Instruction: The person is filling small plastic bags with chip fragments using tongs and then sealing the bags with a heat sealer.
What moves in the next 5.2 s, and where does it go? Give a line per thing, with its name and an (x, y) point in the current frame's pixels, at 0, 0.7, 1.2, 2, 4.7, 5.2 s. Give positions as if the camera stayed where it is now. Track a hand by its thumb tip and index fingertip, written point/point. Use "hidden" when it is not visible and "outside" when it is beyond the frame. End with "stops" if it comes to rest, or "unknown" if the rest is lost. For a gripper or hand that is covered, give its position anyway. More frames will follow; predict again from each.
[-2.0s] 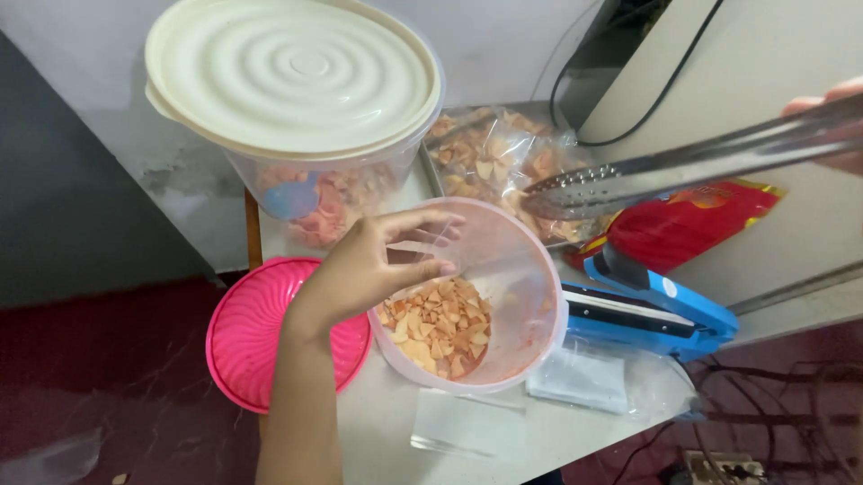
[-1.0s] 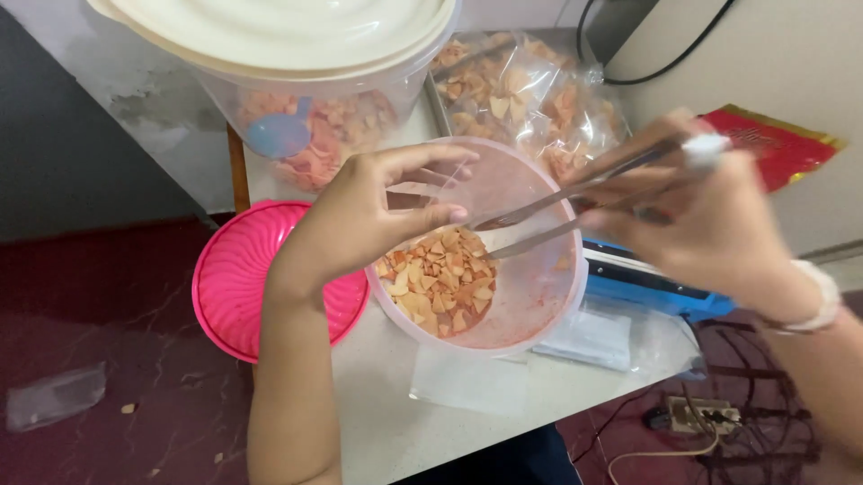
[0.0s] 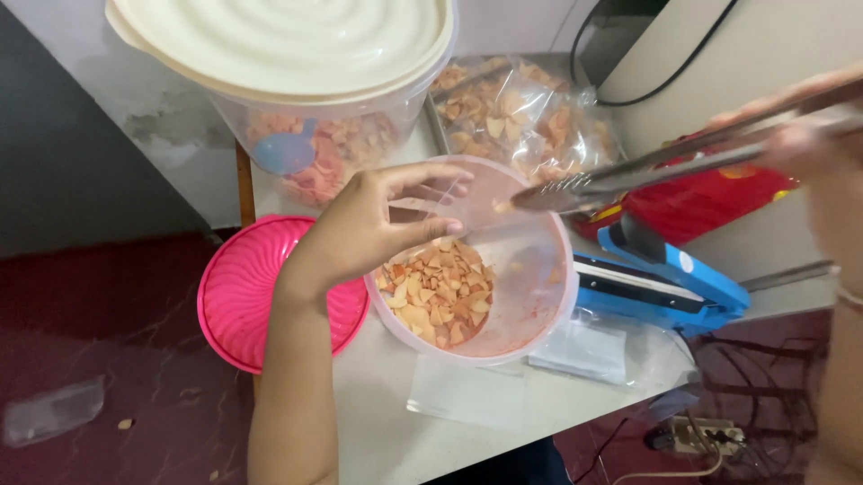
metal tongs: (688, 159) (710, 94) (659, 166) (457, 203) hidden (459, 237)
small clear plastic bag with chips: (438, 216) (432, 224) (412, 188) (415, 191) (419, 196) (411, 200)
left hand: (463, 227)/(474, 178) (462, 241)/(469, 191) (433, 193)/(442, 147) (438, 197)/(447, 157) (436, 201)/(441, 161) (433, 206)/(436, 163)
right hand: (774, 135)/(753, 107) outside (658, 174)/(642, 147) (451, 229)/(451, 204) unknown

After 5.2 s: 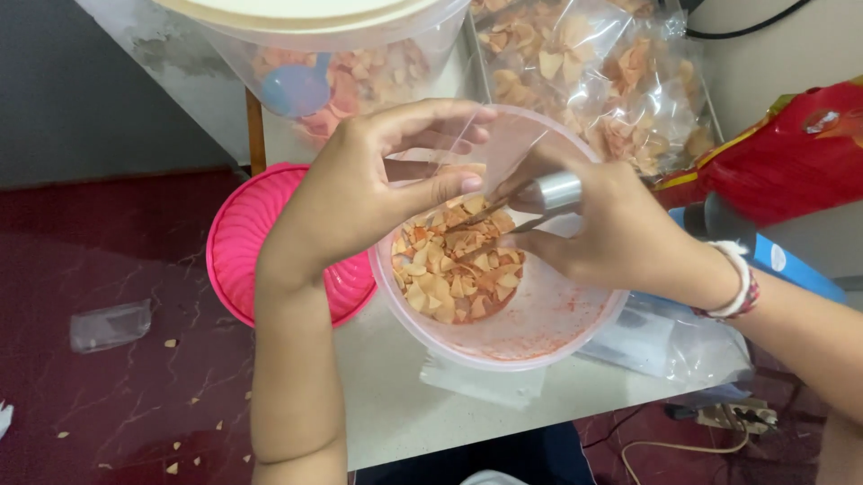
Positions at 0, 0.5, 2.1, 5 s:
metal tongs: (510, 210) (533, 199) (803, 144) (718, 147)
small clear plastic bag with chips: (456, 168) (462, 171) (453, 147) (453, 148)
left hand: (485, 180)/(493, 117) (486, 186)/(496, 121) (453, 118)/(475, 60) (478, 156)/(491, 93)
right hand: (509, 247)/(504, 183) (525, 228)/(520, 194) (835, 174)/outside (640, 194)/(668, 136)

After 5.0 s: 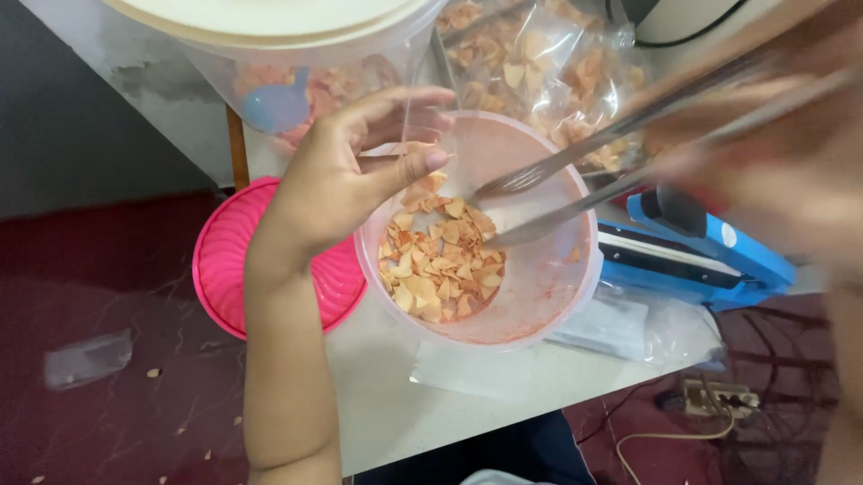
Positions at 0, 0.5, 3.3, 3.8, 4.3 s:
metal tongs: (661, 141) (465, 204) hidden hidden (738, 131)
small clear plastic bag with chips: (425, 155) (431, 154) (453, 171) (461, 171) (436, 161)
left hand: (448, 160)/(455, 103) (448, 159)/(453, 106) (481, 191)/(482, 111) (479, 189)/(486, 114) (456, 162)/(467, 99)
right hand: (597, 188)/(618, 135) (465, 233)/(457, 189) unknown

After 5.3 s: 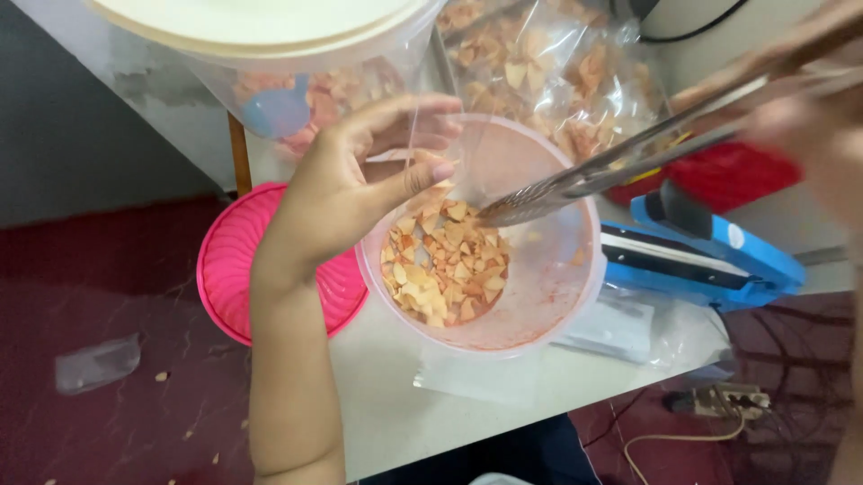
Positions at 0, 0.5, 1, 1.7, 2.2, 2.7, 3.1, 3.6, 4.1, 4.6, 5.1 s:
metal tongs: (674, 137) (726, 132) (832, 122) (558, 276) stops
small clear plastic bag with chips: (431, 162) (460, 181) (436, 180) (504, 220) (569, 205) (535, 238) (644, 319) (757, 476) (696, 483) (636, 345) (667, 333)
blue heat sealer: (699, 259) (699, 259) (699, 259) (699, 259) (699, 259) (699, 259) (699, 259) (699, 259) (699, 259) (699, 259) (681, 270)
left hand: (453, 168)/(458, 106) (481, 188)/(480, 119) (432, 134)/(433, 49) (458, 162)/(478, 90) (505, 172)/(523, 114) (441, 170)/(417, 187) (564, 251)/(546, 192) outside/(658, 363) (673, 462)/(647, 409) (625, 322)/(606, 305) (665, 305)/(637, 288)

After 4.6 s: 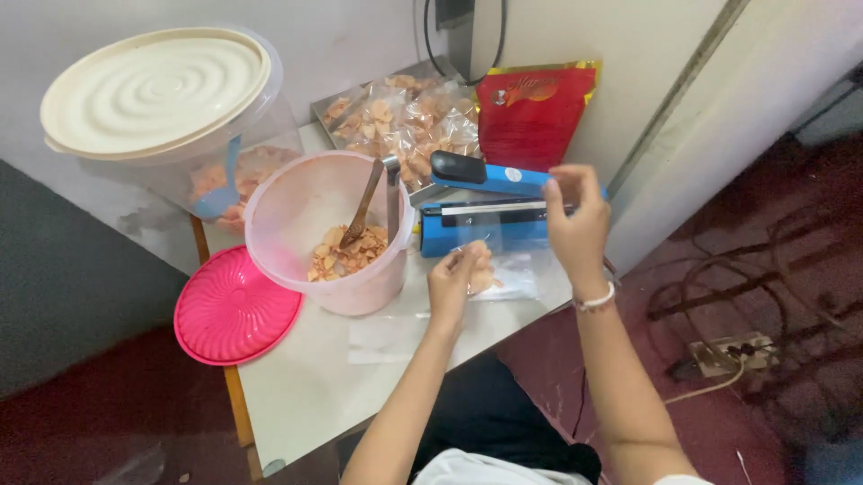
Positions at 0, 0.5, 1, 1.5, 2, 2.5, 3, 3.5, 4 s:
small clear plastic bag with chips: (481, 261) (494, 244) (491, 248) (488, 243) (488, 243) (488, 243) (488, 243) (488, 243) (496, 240)
left hand: (471, 250)/(467, 248) (487, 226)/(480, 226) (484, 226)/(477, 226) (443, 245)/(453, 243) (472, 271)/(451, 229) (480, 223)/(463, 185) (471, 219)/(464, 184) (485, 268)/(461, 234) (486, 260)/(472, 226)
right hand: (553, 178)/(556, 172) (489, 146)/(479, 148) (482, 165)/(477, 163) (482, 174)/(476, 169) (483, 172)/(476, 165) (481, 171)/(474, 165) (482, 172)/(473, 165) (569, 165)/(567, 153) (509, 227)/(525, 213)

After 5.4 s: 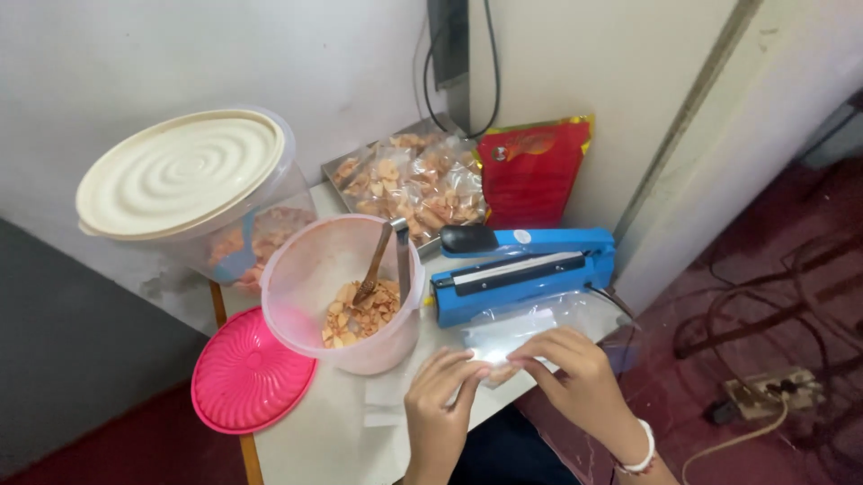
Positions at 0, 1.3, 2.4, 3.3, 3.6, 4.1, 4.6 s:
small clear plastic bag with chips: (496, 358) (457, 377) hidden hidden hidden hidden hidden
empty clear plastic bag: (391, 401) (391, 401) (396, 404) (377, 397) (378, 402) (378, 404) (289, 307)
left hand: (485, 370)/(487, 371) (353, 420)/(357, 408) (365, 381)/(360, 376) (369, 409)/(351, 390) (357, 406)/(335, 392) (355, 408)/(357, 394) (232, 306)/(243, 304)
right hand: (516, 360)/(513, 360) (478, 306)/(485, 313) (437, 413)/(424, 394) (416, 400)/(411, 396) (414, 400)/(410, 397) (400, 406)/(403, 400) (363, 280)/(365, 262)

